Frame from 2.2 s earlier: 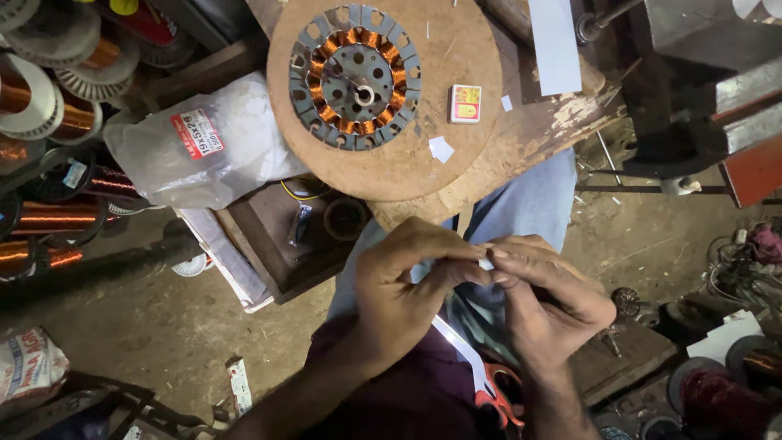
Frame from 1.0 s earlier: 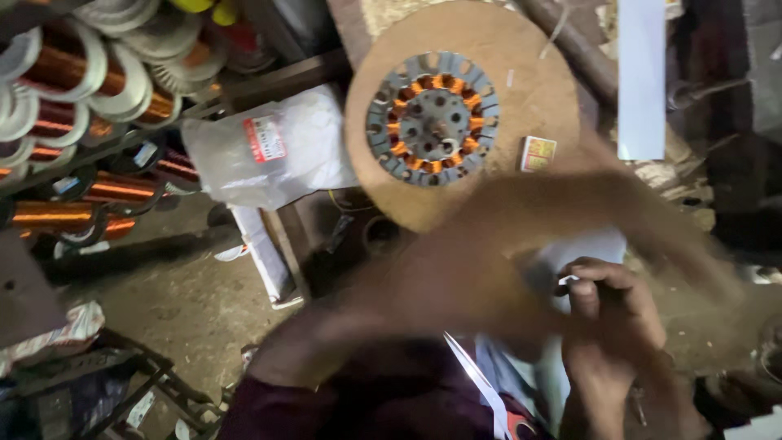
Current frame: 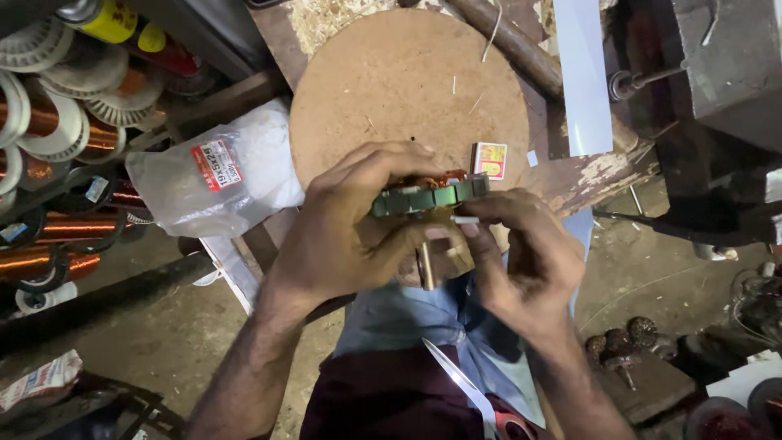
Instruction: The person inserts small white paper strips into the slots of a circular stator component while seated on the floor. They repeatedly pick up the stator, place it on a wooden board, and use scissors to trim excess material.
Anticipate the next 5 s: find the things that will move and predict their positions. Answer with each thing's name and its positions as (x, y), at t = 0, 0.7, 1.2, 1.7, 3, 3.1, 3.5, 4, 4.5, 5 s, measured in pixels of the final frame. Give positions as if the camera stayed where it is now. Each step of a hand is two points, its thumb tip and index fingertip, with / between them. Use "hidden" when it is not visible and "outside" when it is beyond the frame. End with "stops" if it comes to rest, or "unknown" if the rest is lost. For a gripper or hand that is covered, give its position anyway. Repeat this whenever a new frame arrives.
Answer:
circular stator with copper windings: (425, 198) (420, 195) (420, 197) (427, 194) (422, 231) (424, 232) (423, 232) (428, 176) (397, 116) (400, 110)
small white paper piece: (466, 220) (457, 221) (457, 211) (454, 207) hidden hidden hidden hidden hidden hidden
small white paper piece: (464, 206) (464, 206) (464, 206) (464, 206) (464, 206) (464, 206) (464, 206) (464, 206) (470, 234) (480, 291)
left hand: (442, 234)/(433, 168) (434, 222)/(425, 180) (433, 226)/(432, 176) (444, 222)/(441, 171) (430, 267)/(411, 212) (432, 271)/(411, 219) (433, 277)/(418, 221) (435, 192)/(429, 145) (388, 77)/(375, 44) (478, 313)/(474, 277)
right hand: (475, 226)/(478, 208) (468, 225)/(474, 211) (485, 229)/(481, 211) (473, 220)/(462, 208) (449, 252)/(467, 219) (452, 254)/(469, 229) (450, 250)/(467, 234) (475, 216)/(505, 163) (499, 258)/(480, 234) (493, 296)/(503, 283)

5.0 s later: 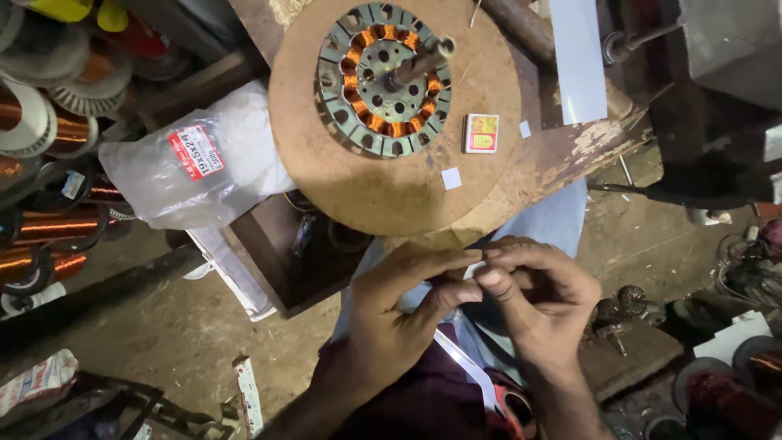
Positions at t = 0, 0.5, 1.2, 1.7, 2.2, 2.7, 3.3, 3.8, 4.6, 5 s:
circular stator with copper windings: (384, 81) (384, 81) (384, 81) (384, 81) (373, 97) (393, 194) (393, 189) (409, 186) (418, 181) (419, 177)
small white paper piece: (475, 269) (476, 290) (468, 295) (524, 267) (522, 233) (439, 212) (430, 211) (461, 195) (442, 190) (444, 187)
left hand: (474, 291)/(470, 255) (462, 299)/(470, 282) (461, 308)/(454, 283) (364, 137)/(361, 135) (403, 81)/(371, 27) (408, 211)/(390, 157) (397, 214)/(389, 177) (420, 210)/(398, 167) (432, 208)/(413, 169) (440, 213)/(415, 159)
right hand: (488, 273)/(498, 260) (487, 296)/(490, 277) (482, 297)/(489, 284) (537, 267)/(543, 262) (530, 230)/(536, 228) (447, 216)/(452, 197) (444, 204)/(445, 190) (476, 194)/(489, 193) (463, 207)/(454, 196) (465, 185)/(448, 180)

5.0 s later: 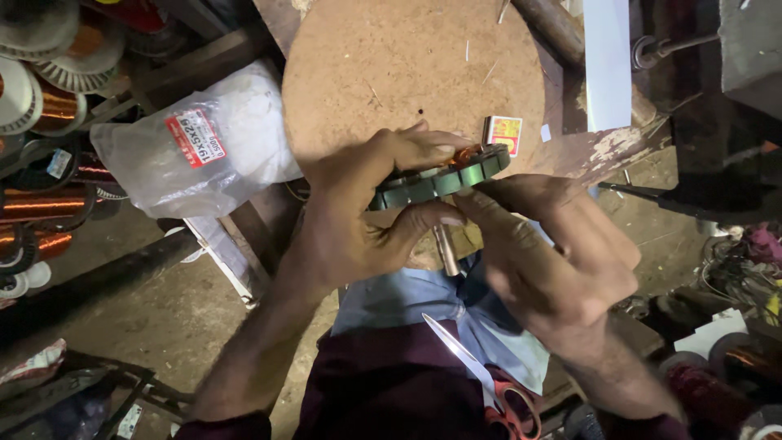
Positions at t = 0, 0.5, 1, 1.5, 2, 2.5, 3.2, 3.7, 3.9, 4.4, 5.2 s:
circular stator with copper windings: (437, 180) (450, 176) (423, 214) (428, 222) (429, 174) (401, 92) (405, 85) (405, 85) (405, 85) (405, 85) (394, 91)
small white paper piece: hidden hidden hidden hidden hidden (485, 221) (479, 294) (479, 294) (479, 285) (494, 272) (515, 253)
left hand: (459, 218)/(437, 163) (467, 206)/(467, 149) (424, 244)/(409, 188) (444, 274)/(425, 213) (414, 183)/(429, 149) (396, 51)/outside (471, 312)/(475, 290) (467, 299)/(469, 285) (464, 294)/(468, 269) (485, 291)/(480, 290) (405, 61)/(375, 7)
right hand: (485, 191)/(469, 186) (496, 195)/(491, 177) (455, 234)/(472, 203) (459, 234)/(483, 227) (460, 200)/(492, 155) (506, 223)/(496, 215) (487, 296)/(498, 278) (490, 297)/(496, 292) (490, 303)/(499, 296) (497, 284)/(497, 284) (522, 248)/(524, 241)

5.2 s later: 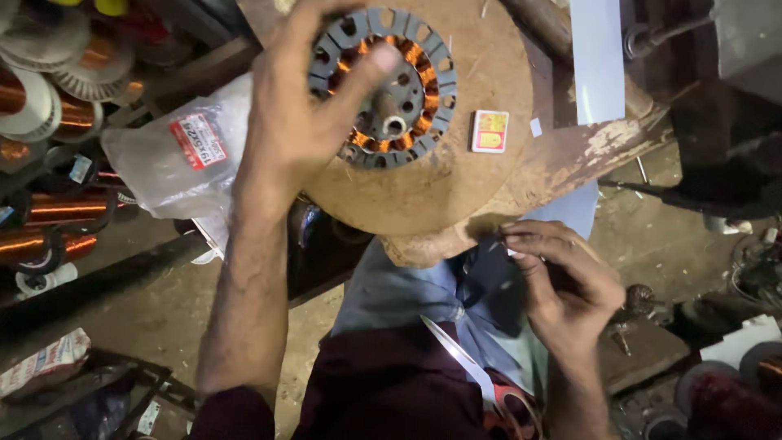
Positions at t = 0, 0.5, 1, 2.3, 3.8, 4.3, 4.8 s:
circular stator with copper windings: (380, 88) (403, 180) (407, 192) (419, 187) (442, 169) (446, 157) (450, 141)
small white paper piece: (511, 252) (477, 279) (454, 211) (454, 202) hidden hidden hidden
left hand: (387, 57)/(355, 5) (423, 197)/(406, 137) (421, 213)/(409, 168) (426, 215)/(421, 161) (448, 188)/(462, 129) (464, 176)/(461, 118) (473, 147)/(471, 107)
right hand: (518, 247)/(519, 240) (484, 271)/(494, 253) (457, 209)/(463, 198) (475, 221)/(472, 206) (497, 195)/(479, 160) (501, 172)/(483, 158) (508, 156)/(495, 136)

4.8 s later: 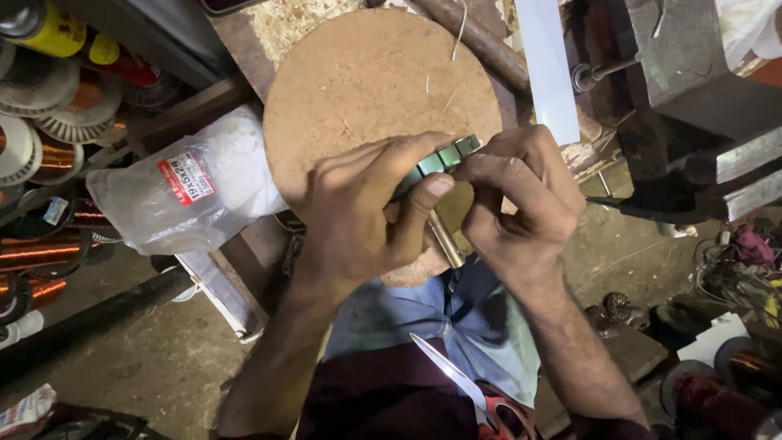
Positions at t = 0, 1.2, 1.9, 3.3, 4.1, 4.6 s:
circular stator with copper windings: (430, 167) (398, 233) (399, 228) (395, 113) stops
left hand: (452, 172)/(447, 137) (412, 273)/(389, 222) (411, 255)/(417, 213) (408, 144)/(397, 106) (423, 335)/(431, 320) (373, 287)/(378, 263)
right hand: (483, 178)/(470, 160) (427, 241)/(450, 239) (425, 245)/(452, 222) (530, 250)/(510, 246) (461, 244)/(430, 238) (385, 335)/(386, 344)

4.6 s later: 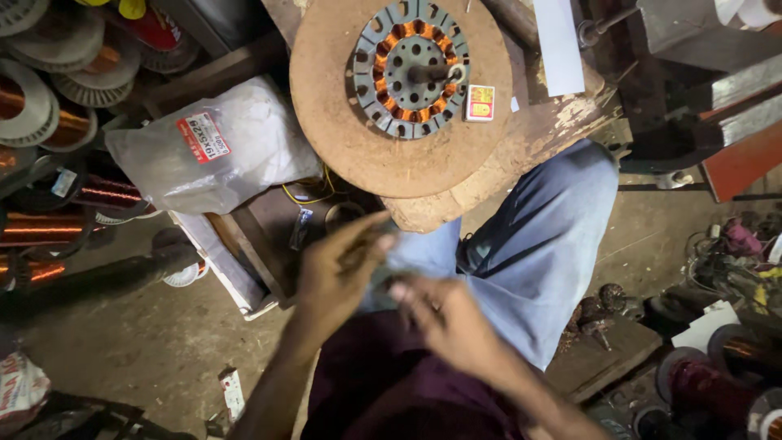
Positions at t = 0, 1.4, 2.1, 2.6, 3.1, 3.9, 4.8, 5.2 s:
circular stator with copper windings: (411, 71) (411, 71) (410, 68) (399, 99) (394, 92) (392, 97) (379, 113) (371, 120)
left hand: (385, 241)/(389, 220) (391, 308)/(405, 299) (430, 77)/(465, 7) (402, 93)/(439, 45) (405, 81)/(420, 45) (398, 97)/(444, 39) (383, 108)/(399, 73) (368, 124)/(401, 91)
right hand: (396, 290)/(396, 301) (534, 337)/(534, 319) (438, 148)/(441, 135) (446, 137)/(445, 126) (415, 147)/(411, 115) (411, 139)/(409, 114) (401, 139)/(401, 120) (411, 134)/(411, 113)

